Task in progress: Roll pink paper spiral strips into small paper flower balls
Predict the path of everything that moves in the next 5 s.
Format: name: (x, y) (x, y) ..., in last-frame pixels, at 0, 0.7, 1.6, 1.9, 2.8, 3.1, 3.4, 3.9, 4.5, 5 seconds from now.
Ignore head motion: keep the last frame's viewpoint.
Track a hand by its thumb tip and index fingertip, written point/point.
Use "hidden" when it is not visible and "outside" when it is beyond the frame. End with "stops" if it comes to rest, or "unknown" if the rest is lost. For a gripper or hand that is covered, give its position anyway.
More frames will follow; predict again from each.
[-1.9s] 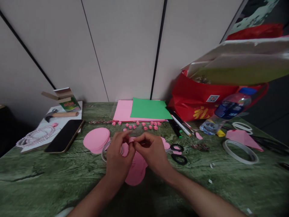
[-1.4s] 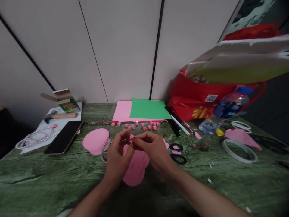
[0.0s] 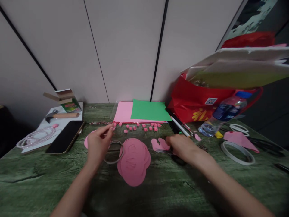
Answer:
black-handled scissors: (175, 156) (167, 128) (125, 148) (129, 157) (136, 158) (143, 131) (144, 122) (124, 173) (114, 183) (126, 155)
small white tape roll: (113, 152) (113, 152) (113, 153) (114, 152) (111, 154) (111, 148) (106, 151) (107, 155) (105, 153) (103, 155)
rolled pink paper flower ball: (114, 125) (120, 141) (123, 134) (122, 134) (119, 132) (110, 128) (112, 128) (112, 128) (106, 128) (104, 129)
left hand: (115, 129)/(116, 125) (122, 140)/(123, 139) (126, 135)/(125, 134) (124, 134)/(125, 133) (118, 132)/(120, 131) (112, 128)/(112, 125) (112, 127)/(112, 124) (112, 128)/(112, 126) (108, 128)/(108, 126) (106, 128)/(106, 127)
right hand: (175, 147)/(170, 148) (174, 130)/(164, 121) (132, 155)/(127, 155) (135, 151)/(127, 150) (140, 150)/(135, 150) (154, 130)/(142, 122) (149, 128)/(144, 118) (122, 172)/(114, 163) (120, 181)/(106, 180) (133, 158)/(123, 149)

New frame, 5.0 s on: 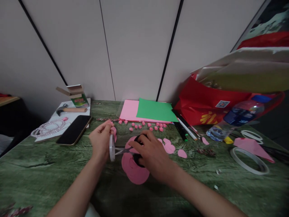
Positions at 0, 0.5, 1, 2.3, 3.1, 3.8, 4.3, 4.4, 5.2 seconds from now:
black-handled scissors: (133, 151) (132, 151) (133, 155) (149, 134) (148, 138) (168, 138) (170, 146) (176, 149) (176, 149)
small white tape roll: (112, 148) (112, 149) (113, 151) (129, 130) (124, 136) (120, 140) (121, 150) stops
rolled pink paper flower ball: (112, 124) (113, 124) (114, 125) (114, 122) (121, 123) (119, 123) (128, 128) (130, 129) (135, 133)
left hand: (114, 124)/(114, 122) (115, 124)/(115, 123) (116, 125)/(116, 124) (113, 121)/(113, 118) (121, 125)/(122, 119) (118, 130)/(121, 127) (123, 135)/(127, 137) (127, 133)/(131, 132) (137, 134)/(139, 132)
right hand: (138, 155)/(130, 145) (138, 154)/(129, 146) (137, 155)/(129, 150) (152, 137)/(146, 130) (153, 140)/(145, 135) (177, 141)/(168, 138) (169, 142)/(164, 144) (166, 142)/(163, 145) (161, 146)/(161, 148)

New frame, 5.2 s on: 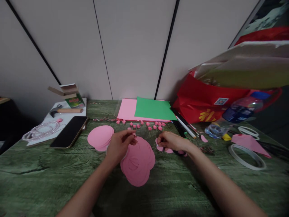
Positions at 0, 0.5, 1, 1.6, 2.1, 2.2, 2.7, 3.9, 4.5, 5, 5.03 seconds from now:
rolled pink paper flower ball: (134, 134) (135, 135) (135, 136) (136, 133) (137, 133) (136, 133) (136, 132) (134, 130) (137, 134) (139, 136) (139, 136)
right hand: (161, 146)/(160, 148) (162, 146)/(160, 149) (157, 142)/(162, 144) (140, 136)/(143, 139) (143, 136)/(143, 140) (142, 136)/(143, 141) (139, 132)/(142, 138) (144, 130)/(143, 131) (142, 136)/(140, 140) (143, 139)/(143, 143) (143, 139)/(143, 144)

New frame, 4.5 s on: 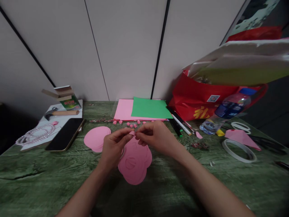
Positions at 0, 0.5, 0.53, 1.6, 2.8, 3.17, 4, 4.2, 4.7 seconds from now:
left hand: (134, 135)/(133, 131) (135, 137)/(135, 133) (134, 137)/(135, 134) (134, 135)/(135, 132) (138, 138)/(141, 135) (138, 138)/(141, 135) (135, 136)/(137, 133) stops
right hand: (137, 135)/(135, 139) (138, 138)/(138, 143) (138, 138)/(138, 143) (151, 145)/(151, 147) (139, 137)/(136, 142) (139, 138)/(136, 141) (139, 138)/(139, 142) (139, 139)/(139, 143) (140, 137)/(140, 141)

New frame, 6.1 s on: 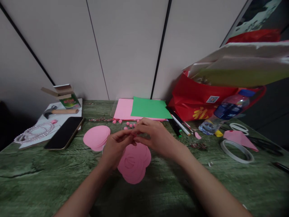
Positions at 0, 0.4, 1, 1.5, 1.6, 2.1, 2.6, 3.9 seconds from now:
left hand: (135, 136)/(137, 131) (137, 138)/(137, 129) (138, 140)/(138, 133) (138, 138)/(139, 135) (138, 138)/(139, 136) (138, 138)/(142, 139) (137, 136)/(138, 136) (134, 138)/(141, 132)
right hand: (136, 137)/(133, 137) (140, 131)/(135, 133) (137, 133)/(137, 134) (140, 135)/(136, 136) (139, 137)/(137, 137) (139, 133)/(138, 135) (137, 132)/(137, 134) (142, 138)/(131, 130)

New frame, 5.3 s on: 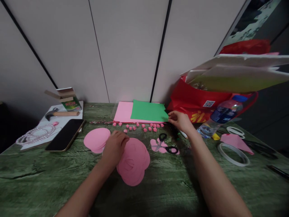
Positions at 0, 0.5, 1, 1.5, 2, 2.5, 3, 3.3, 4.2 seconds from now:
pink paper spiral strip: (131, 160) (131, 160) (132, 162) (134, 159) (136, 141) (138, 152) (134, 146) (132, 145) (134, 150)
left hand: (127, 138)/(129, 140) (123, 152)/(120, 150) (128, 159)/(130, 150) (131, 159)/(130, 156) (132, 141)/(126, 141) (135, 142)/(135, 142) (132, 138)/(133, 139) (130, 136)/(131, 141) (130, 136)/(131, 138)
right hand: (168, 121)/(167, 116) (157, 148)/(149, 139) (158, 150)/(153, 146) (152, 159)/(144, 148) (139, 141)/(139, 139) (138, 143)/(137, 140) (134, 136)/(135, 136) (132, 144)/(131, 140) (143, 144)/(141, 143)

